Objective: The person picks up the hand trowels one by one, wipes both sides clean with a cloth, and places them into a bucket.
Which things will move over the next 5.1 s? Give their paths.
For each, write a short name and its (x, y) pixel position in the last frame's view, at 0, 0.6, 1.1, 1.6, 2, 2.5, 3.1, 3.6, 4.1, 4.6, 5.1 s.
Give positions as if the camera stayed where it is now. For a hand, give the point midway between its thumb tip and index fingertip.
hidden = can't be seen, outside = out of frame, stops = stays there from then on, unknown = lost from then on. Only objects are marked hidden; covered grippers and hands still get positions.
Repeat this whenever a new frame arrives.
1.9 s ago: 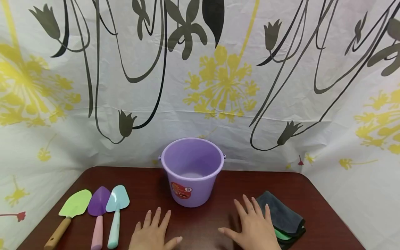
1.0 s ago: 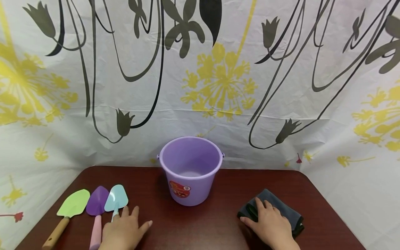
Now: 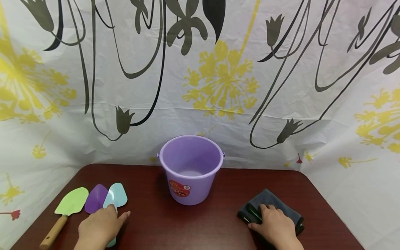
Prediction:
light blue hand trowel: (114, 207) (115, 206) (117, 206) (120, 206) (122, 206) (122, 206) (122, 206) (126, 205) stops
dark gray folded cloth: (272, 215) (273, 214) (273, 214) (274, 215) (274, 215) (276, 216) (276, 216) (273, 217) (270, 216) (266, 215) (260, 213)
left hand: (122, 218) (123, 224) (122, 225) (123, 224) (121, 224) (124, 226) (124, 225) (122, 221) stops
right hand: (257, 220) (259, 218) (260, 218) (260, 217) (262, 215) (264, 211) (267, 209) (267, 208) (265, 209) (264, 205) (261, 204)

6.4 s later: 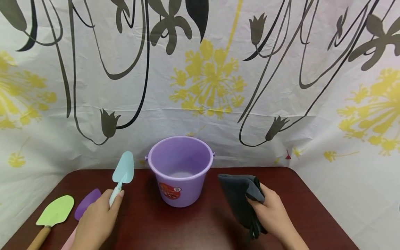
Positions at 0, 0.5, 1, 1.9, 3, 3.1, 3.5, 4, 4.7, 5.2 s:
light blue hand trowel: (121, 182) (151, 169) (175, 165) (193, 180) (197, 186) (197, 186) (195, 185) (190, 182) (186, 178) (187, 178)
dark gray folded cloth: (243, 201) (224, 197) (218, 189) (217, 199) (236, 181) (236, 181) (232, 182) (221, 190) (207, 200) (202, 204)
left hand: (120, 199) (154, 183) (175, 180) (191, 197) (194, 203) (194, 203) (190, 204) (187, 200) (185, 193) (185, 194)
right hand: (247, 189) (231, 184) (226, 175) (222, 182) (245, 168) (246, 168) (240, 171) (228, 178) (215, 184) (211, 189)

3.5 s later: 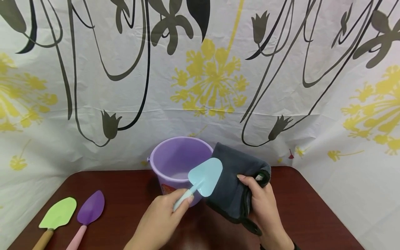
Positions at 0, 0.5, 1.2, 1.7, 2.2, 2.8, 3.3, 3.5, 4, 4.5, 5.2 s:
light blue hand trowel: (197, 185) (192, 182) (188, 179) (189, 179) (191, 179) (192, 180) (196, 184) (196, 185) (199, 189) stops
dark gray folded cloth: (235, 183) (224, 191) (209, 200) (205, 205) (207, 204) (214, 200) (232, 189) (235, 187) (231, 187) (223, 196) (212, 201)
left hand: (192, 204) (189, 201) (187, 194) (187, 195) (189, 196) (189, 198) (191, 204) (192, 204) (196, 207) stops
right hand: (243, 172) (231, 178) (218, 185) (214, 190) (218, 187) (225, 183) (240, 174) (242, 173) (240, 172) (229, 175) (222, 178)

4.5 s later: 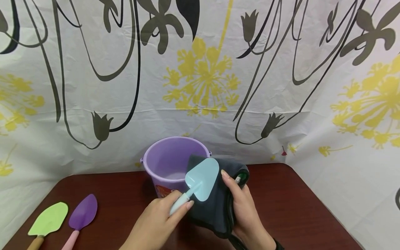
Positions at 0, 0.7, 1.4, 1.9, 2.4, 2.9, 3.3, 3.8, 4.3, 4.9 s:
light blue hand trowel: (194, 189) (193, 189) (194, 189) (194, 190) (193, 190) (194, 190) (200, 194) (204, 198) (206, 199) (201, 197)
dark gray folded cloth: (216, 194) (205, 200) (209, 196) (218, 189) (230, 181) (226, 183) (211, 194) (202, 197) (209, 192) (222, 184)
left hand: (191, 207) (190, 207) (191, 209) (192, 209) (192, 208) (193, 209) (195, 213) (197, 218) (197, 219) (194, 216)
right hand: (222, 173) (215, 177) (220, 174) (229, 170) (243, 166) (239, 170) (224, 175) (222, 180) (230, 175) (240, 169)

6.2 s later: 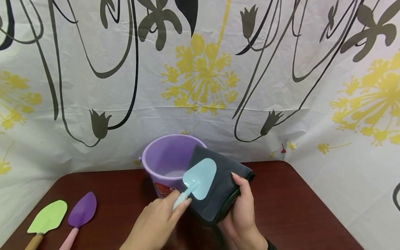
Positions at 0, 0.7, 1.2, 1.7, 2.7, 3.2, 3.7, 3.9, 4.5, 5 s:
light blue hand trowel: (192, 187) (194, 190) (192, 190) (191, 191) (189, 196) hidden hidden hidden (187, 199) (193, 193)
dark gray folded cloth: (217, 184) (229, 178) (222, 173) (217, 172) (215, 179) (207, 185) (207, 189) (210, 188) (215, 181) (219, 175)
left hand: (189, 206) (191, 207) (190, 206) (186, 208) (186, 210) (181, 214) (182, 217) (182, 215) (185, 210) (187, 210)
right hand: (229, 169) (237, 168) (223, 172) (210, 178) (197, 188) (187, 200) (187, 205) (189, 204) (200, 192) (213, 182)

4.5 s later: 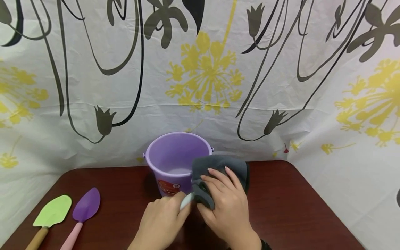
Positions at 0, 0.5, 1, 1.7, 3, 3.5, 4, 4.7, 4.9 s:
light blue hand trowel: (191, 197) (197, 190) (195, 190) (187, 189) (191, 189) (195, 190) (188, 195) hidden hidden
dark gray folded cloth: (219, 180) (223, 174) (223, 172) (213, 180) (217, 179) (221, 174) (214, 180) (204, 190) (208, 188)
right hand: (204, 190) (217, 181) (218, 178) (199, 195) (206, 187) (213, 179) (199, 190) (185, 202) (189, 198)

